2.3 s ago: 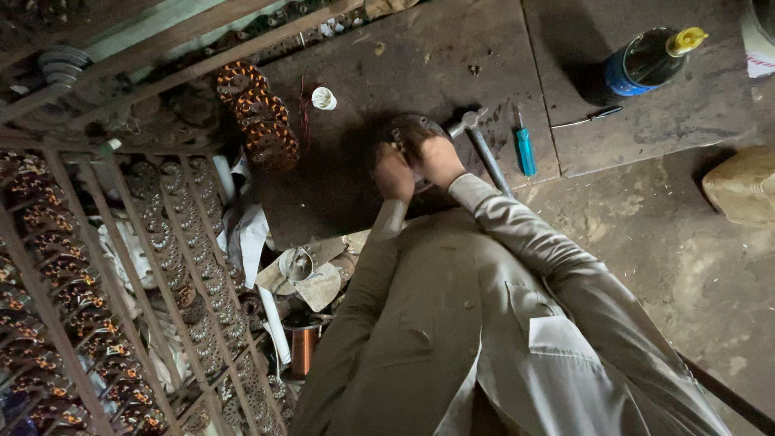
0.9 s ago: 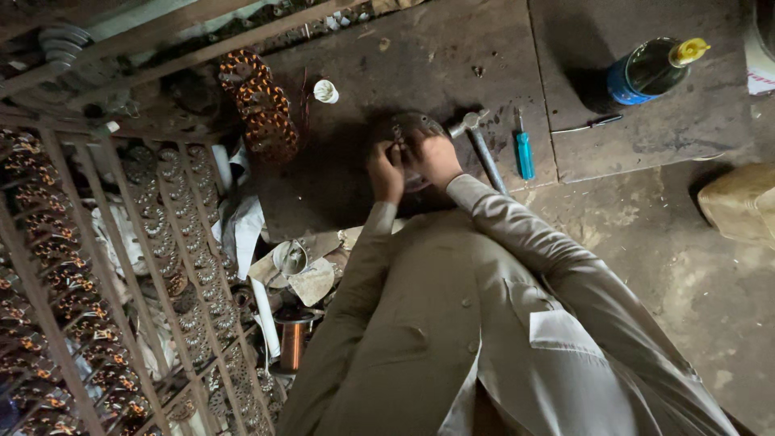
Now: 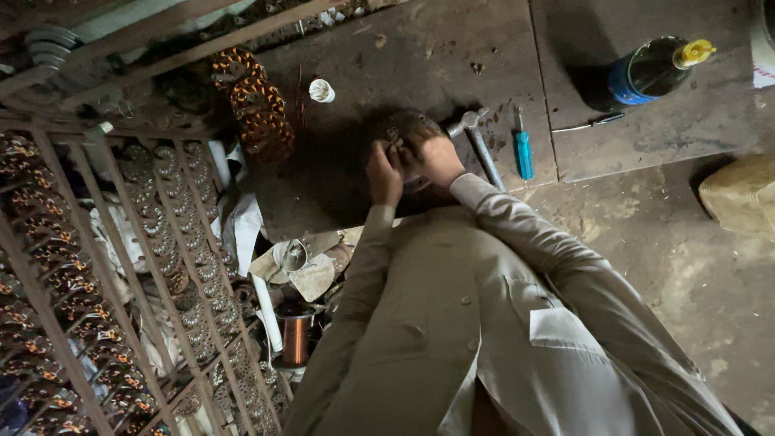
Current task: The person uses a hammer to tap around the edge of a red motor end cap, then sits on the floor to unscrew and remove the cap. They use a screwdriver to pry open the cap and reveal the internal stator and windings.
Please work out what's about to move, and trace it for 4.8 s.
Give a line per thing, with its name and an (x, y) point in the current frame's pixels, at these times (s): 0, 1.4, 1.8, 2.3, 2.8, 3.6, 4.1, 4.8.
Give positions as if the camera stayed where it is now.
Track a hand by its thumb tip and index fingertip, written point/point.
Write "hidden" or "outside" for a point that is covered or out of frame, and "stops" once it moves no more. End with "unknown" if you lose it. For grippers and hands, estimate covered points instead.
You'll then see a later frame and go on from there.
red round motor housing with end cap: (406, 145) (403, 149) (403, 148) (401, 148) (401, 153) (391, 148) (391, 148) (382, 136)
metal hammer: (480, 145) (480, 145) (480, 145) (480, 145) (480, 145) (480, 145) (469, 158) (457, 131)
small metal shaft bushing: hidden hidden hidden hidden hidden (397, 156) (425, 121) (466, 72)
left hand: (394, 147)/(386, 143) (390, 152)/(387, 154) (389, 152)/(386, 150) (390, 149)/(389, 149) (382, 149)/(374, 149) (389, 159)/(386, 161) (468, 96)/(464, 92) (377, 120)/(364, 118)
right hand: (403, 152)/(407, 136) (403, 157)/(401, 139) (401, 155)/(401, 138) (400, 156)/(399, 139) (400, 159)/(401, 143) (408, 164)/(404, 151) (476, 122)/(483, 114) (458, 156)/(464, 143)

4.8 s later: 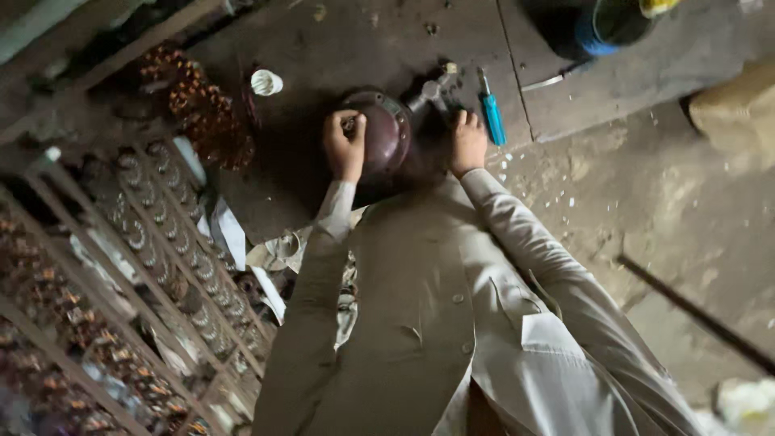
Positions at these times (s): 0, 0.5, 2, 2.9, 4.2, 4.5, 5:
red round motor housing with end cap: (373, 131) (358, 104) (337, 78) (343, 69) (310, 48) (306, 48) (331, 70)
metal hammer: (444, 111) (454, 107) (464, 86) (502, 71) (533, 86) (474, 96) (444, 79)
left hand: (364, 117)/(352, 117) (355, 67)/(348, 71) (298, 7)/(285, 49) (296, 19)/(276, 39) outside/(237, 10) outside/(246, 15) outside/(262, 30)
right hand: (459, 131)/(461, 116) (442, 140)/(459, 149) (444, 125)/(443, 129) (471, 99)/(470, 115) (483, 114)/(470, 127) (440, 121)/(435, 132) (427, 102)/(430, 111)

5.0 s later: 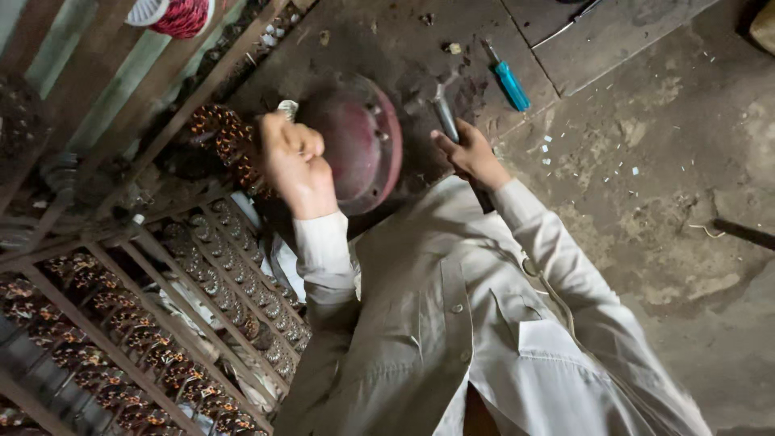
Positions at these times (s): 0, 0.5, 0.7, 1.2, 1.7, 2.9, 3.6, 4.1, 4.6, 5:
red round motor housing with end cap: (346, 145) (378, 160) (390, 159) (405, 185) (384, 168) (401, 155) (411, 149) (415, 152) (413, 159) (414, 166)
metal hammer: (447, 120) (401, 95) (410, 109) (410, 109) (410, 109) (410, 109) (410, 109) (410, 109) (410, 109) (421, 109)
left hand: (276, 111)/(285, 134) (324, 118)/(321, 150) (321, 118)/(320, 144) (364, 171)/(364, 162) (343, 174)/(355, 164) (391, 183)/(378, 165) (399, 178)/(393, 172) (400, 181)/(403, 183) (423, 188)/(414, 188) (421, 191)/(413, 189)
right hand: (438, 138)/(444, 144) (409, 123)/(412, 108) (390, 155)/(374, 160) (421, 129)/(402, 152) (397, 129)/(393, 134) (403, 131)/(398, 120) (419, 119)/(410, 120) (418, 128)/(415, 125) (414, 137)/(411, 135) (436, 128)/(451, 116)

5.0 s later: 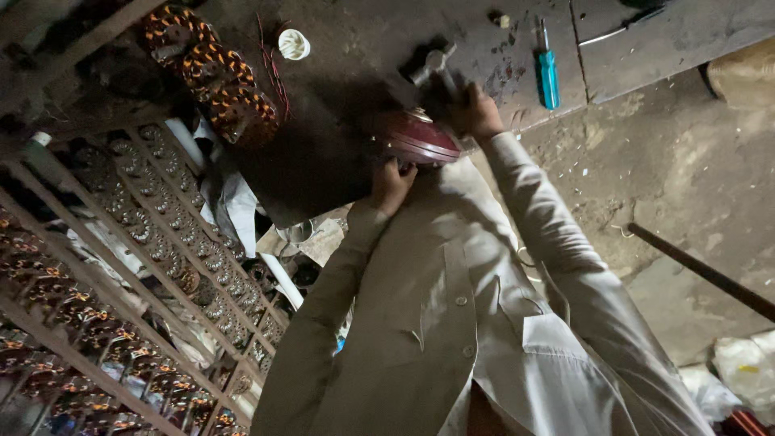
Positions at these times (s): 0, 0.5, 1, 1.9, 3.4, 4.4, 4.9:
red round motor housing with end cap: (414, 137) (411, 139) (405, 153) (402, 154) (378, 164) (369, 162) (366, 155)
metal hammer: (449, 84) (477, 163) (473, 161) (489, 119) (456, 115) (521, 46) (471, 64)
left hand: (415, 166)/(407, 162) (413, 165)/(407, 161) (407, 174)/(402, 174) (405, 187)/(395, 188) (379, 191)/(367, 198) (367, 188)/(355, 192) (373, 191)/(364, 198)
right hand: (448, 102)/(467, 91) (472, 181)/(482, 179) (475, 188)/(481, 176) (487, 181)/(492, 179) (456, 174)/(463, 170) (481, 119)/(478, 131) (454, 132)/(455, 141)

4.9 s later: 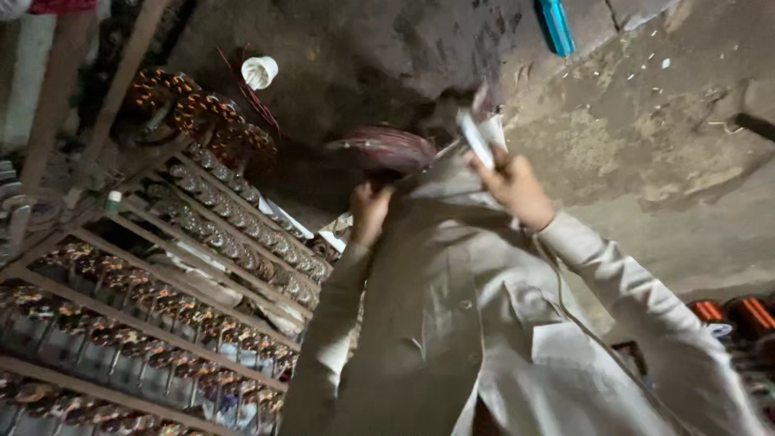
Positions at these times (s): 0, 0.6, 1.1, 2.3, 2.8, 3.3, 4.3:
red round motor housing with end cap: (381, 151) (368, 164) (370, 162) (375, 160) (381, 155) (385, 154) (387, 161)
metal hammer: (475, 137) (507, 81) (536, 92) (547, 66) (540, 106) (518, 111) (466, 138)
left hand: (396, 192)/(388, 198) (381, 199)/(382, 203) (383, 196)/(375, 207) (387, 195)/(382, 200) (392, 194)/(386, 198) (396, 197)/(390, 199) (397, 202)/(392, 203)
right hand: (472, 160)/(475, 164) (511, 124)/(503, 147) (501, 130)/(494, 148) (532, 114)/(525, 129) (520, 130)/(522, 136) (510, 147)/(513, 156) (463, 164)/(477, 166)

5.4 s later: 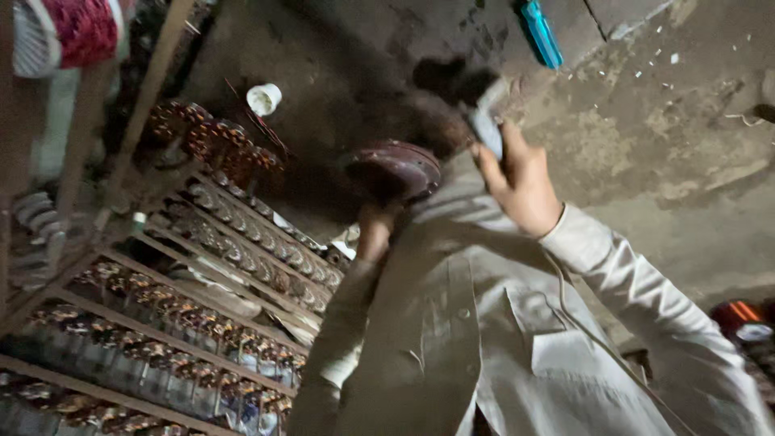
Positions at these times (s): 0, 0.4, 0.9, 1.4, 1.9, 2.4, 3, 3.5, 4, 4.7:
red round motor housing with end cap: (392, 170) (394, 173) (396, 167) (397, 161) (394, 166) (389, 159) (391, 157) (389, 158) (388, 165) (380, 182)
metal hammer: (484, 125) (506, 73) (452, 138) (469, 116) (449, 129) (435, 102) (460, 98) (434, 97) (436, 94) (426, 117)
left hand: (405, 210)/(395, 204) (404, 210)/(400, 207) (404, 201)/(403, 204) (404, 199)/(407, 203) (407, 194)/(411, 195) (408, 185)/(413, 186) (401, 180)/(399, 190) (404, 180)/(398, 198) (401, 183)/(390, 199) (401, 199)/(403, 201)
right hand: (482, 155)/(499, 153) (510, 118)/(529, 108) (466, 176)/(480, 160) (464, 155)/(476, 132) (449, 147)/(457, 148) (435, 131)/(442, 108) (453, 129)/(460, 106) (441, 134)/(449, 113) (438, 129)/(446, 109) (411, 179)/(411, 151)

